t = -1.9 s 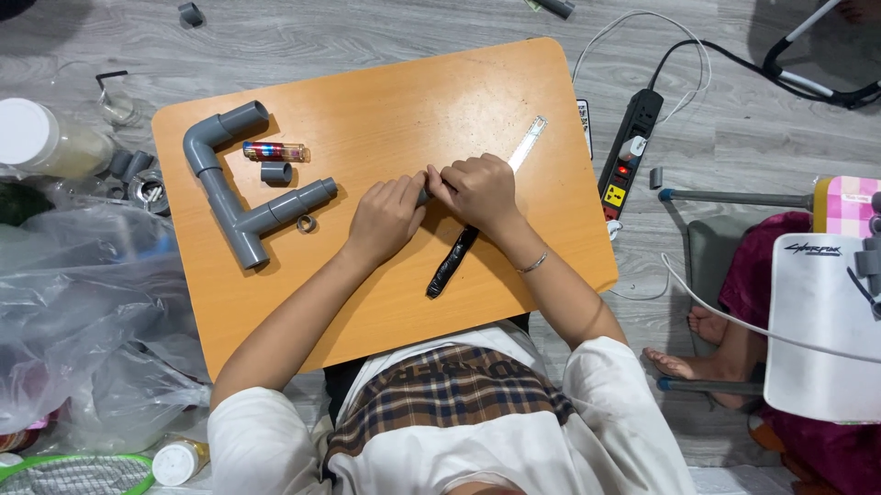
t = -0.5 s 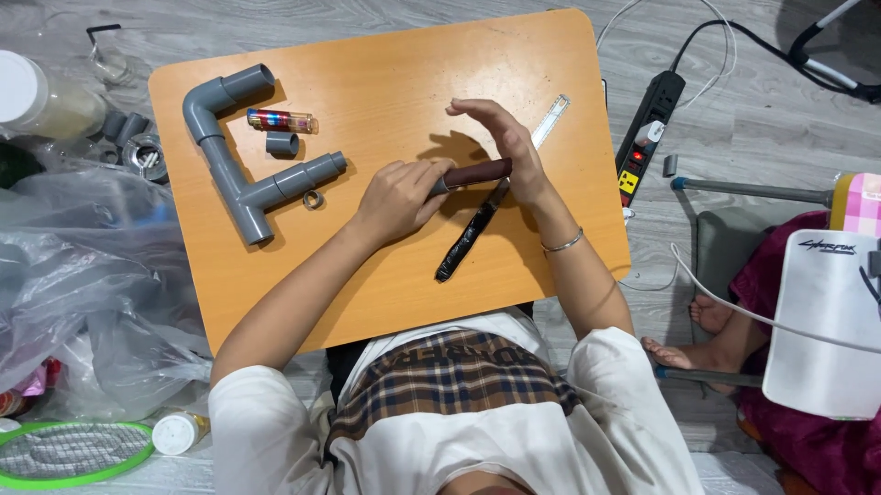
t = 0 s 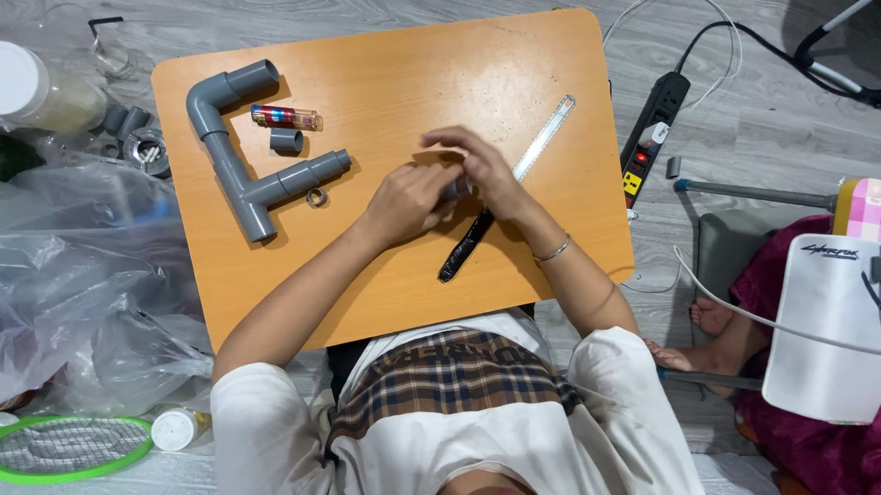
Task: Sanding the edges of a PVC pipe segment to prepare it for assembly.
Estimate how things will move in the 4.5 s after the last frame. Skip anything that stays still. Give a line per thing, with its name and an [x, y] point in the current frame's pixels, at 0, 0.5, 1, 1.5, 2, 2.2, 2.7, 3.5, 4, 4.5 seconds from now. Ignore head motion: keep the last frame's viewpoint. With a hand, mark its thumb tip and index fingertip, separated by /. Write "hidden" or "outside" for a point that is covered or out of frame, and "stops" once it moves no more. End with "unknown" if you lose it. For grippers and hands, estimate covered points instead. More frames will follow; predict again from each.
short gray PVC pipe segment: [447, 190] [412, 156] [415, 157] [418, 159] [419, 158] [418, 159] [419, 159] [432, 152] stops
rolled brown sandpaper: [465, 184] [408, 113] [412, 117] [418, 119] [418, 118] [419, 118] [419, 119] hidden hidden hidden
left hand: [457, 201]/[458, 173] [415, 138]/[401, 96] [422, 140]/[412, 110] [424, 142]/[412, 113] [430, 146]/[416, 114] [431, 147]/[417, 114] [430, 148]/[414, 112] [449, 157]/[445, 150] [445, 155]/[437, 126] [437, 161]/[438, 121]
right hand: [469, 157]/[423, 133] [417, 217]/[431, 111] [417, 204]/[424, 115] [416, 200]/[425, 113] [418, 201]/[429, 111] [416, 202]/[429, 112] [416, 203]/[428, 112] [424, 195]/[432, 111] [425, 194]/[427, 118] [423, 192]/[428, 118]

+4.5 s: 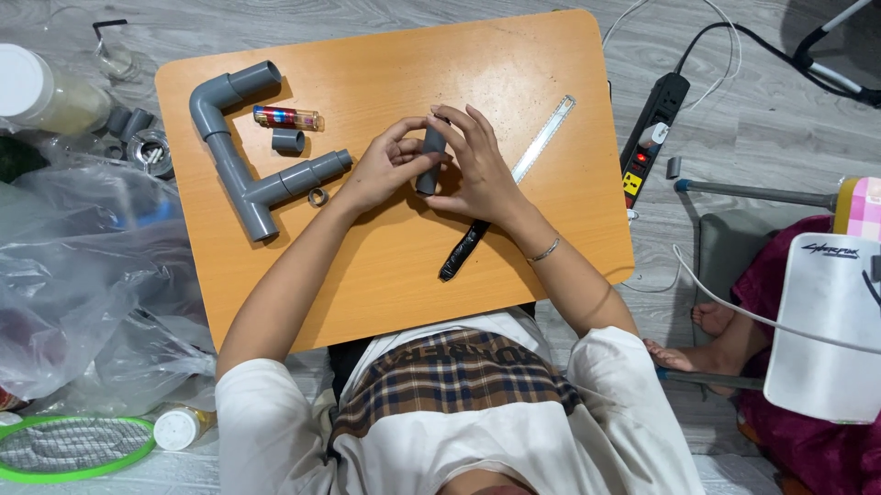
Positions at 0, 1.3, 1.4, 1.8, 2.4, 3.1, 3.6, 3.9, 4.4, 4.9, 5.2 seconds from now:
left hand: [437, 162]/[437, 122] [442, 168]/[445, 140] [441, 170]/[444, 141] [435, 171]/[443, 137] [437, 179]/[437, 150] [433, 182]/[436, 153] [435, 173]/[438, 145] [433, 172]/[438, 144] [435, 176]/[433, 148] [430, 176]/[435, 149] [437, 174]/[437, 145]
right hand: [422, 192]/[427, 118] [417, 198]/[415, 125] [417, 199]/[414, 127] stops

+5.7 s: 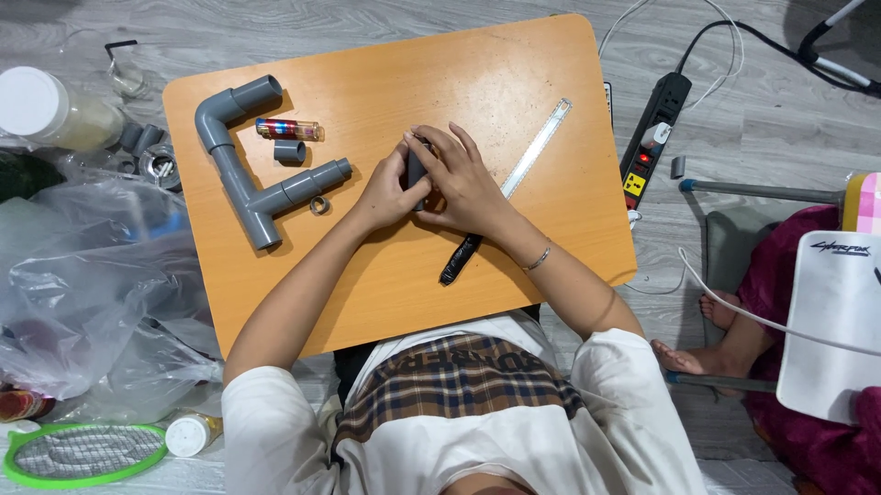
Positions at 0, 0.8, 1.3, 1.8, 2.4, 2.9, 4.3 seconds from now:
short gray PVC pipe segment: [416, 172] [430, 164] [426, 172] [428, 169] [429, 166] [427, 167] [434, 171]
left hand: [429, 176]/[431, 149] [443, 176]/[434, 138] [439, 169]/[434, 132] [429, 166]/[430, 133] [444, 177]/[432, 130] [446, 178]/[429, 123] [446, 169]/[431, 128]
right hand: [418, 210]/[403, 137] [420, 203]/[424, 125] [418, 206]/[417, 132] [424, 205]/[413, 134] [425, 203]/[413, 134] [425, 203]/[412, 136] [429, 202]/[419, 137]

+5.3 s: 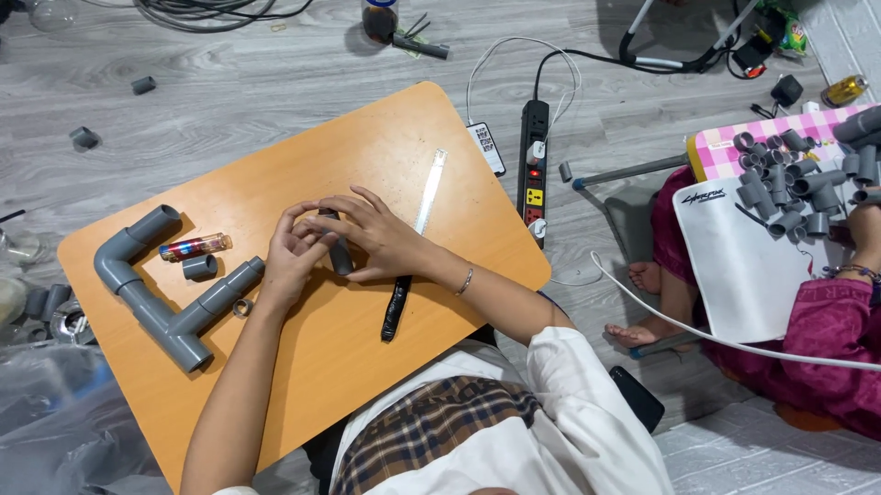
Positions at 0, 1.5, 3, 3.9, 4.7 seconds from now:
left hand: [338, 237]/[317, 201] [332, 244]/[316, 204] [334, 247]/[322, 209] [334, 241]/[312, 208] [346, 254]/[320, 210]

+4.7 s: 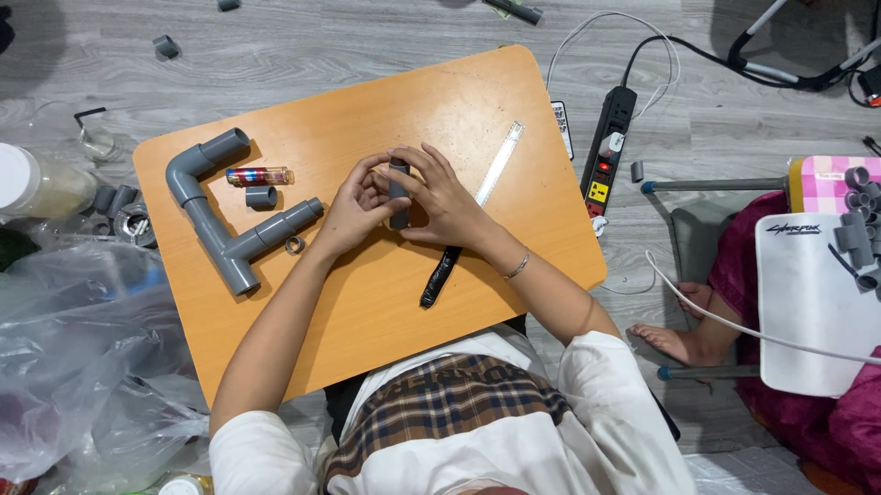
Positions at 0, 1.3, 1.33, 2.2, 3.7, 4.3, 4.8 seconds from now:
short gray PVC pipe segment: [399, 194] [401, 192] [401, 192] [403, 190] [404, 180] stops
left hand: [405, 205]/[387, 155] [401, 204]/[379, 143] [400, 202]/[379, 141] [412, 200]/[396, 146] [414, 206]/[392, 153] [413, 203]/[414, 172] [414, 204]/[416, 173]
right hand: [397, 227]/[379, 170] [396, 227]/[383, 166] [396, 226]/[382, 165] [395, 222]/[384, 167] [395, 219]/[386, 159] [400, 209]/[398, 146] [398, 215]/[395, 151]

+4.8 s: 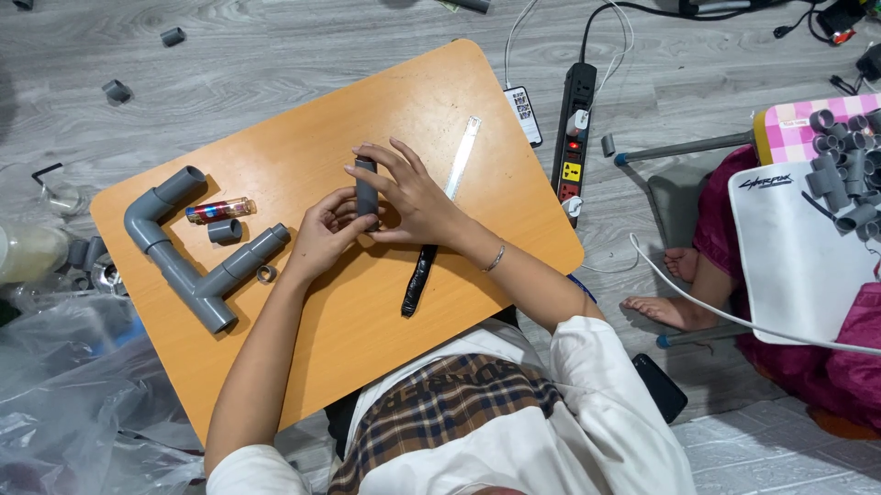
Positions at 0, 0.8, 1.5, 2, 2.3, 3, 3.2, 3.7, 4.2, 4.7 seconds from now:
short gray PVC pipe segment: [366, 191] [367, 191] [365, 190] [366, 190] [367, 189] [355, 208] stops
left hand: [376, 218]/[373, 187] [372, 222]/[367, 185] [370, 220]/[363, 186] [372, 222]/[363, 186] [372, 220]/[366, 188] [361, 213]/[358, 182] [361, 214]/[359, 183] [357, 210]/[358, 181] [359, 212]/[361, 181] [373, 220]/[361, 191]
right hand: [364, 231]/[345, 170] [364, 232]/[344, 171] [361, 230]/[353, 156] [363, 231]/[356, 157] [364, 225]/[355, 155] [366, 243]/[349, 163] [366, 245]/[344, 164] [360, 248]/[339, 171] stops

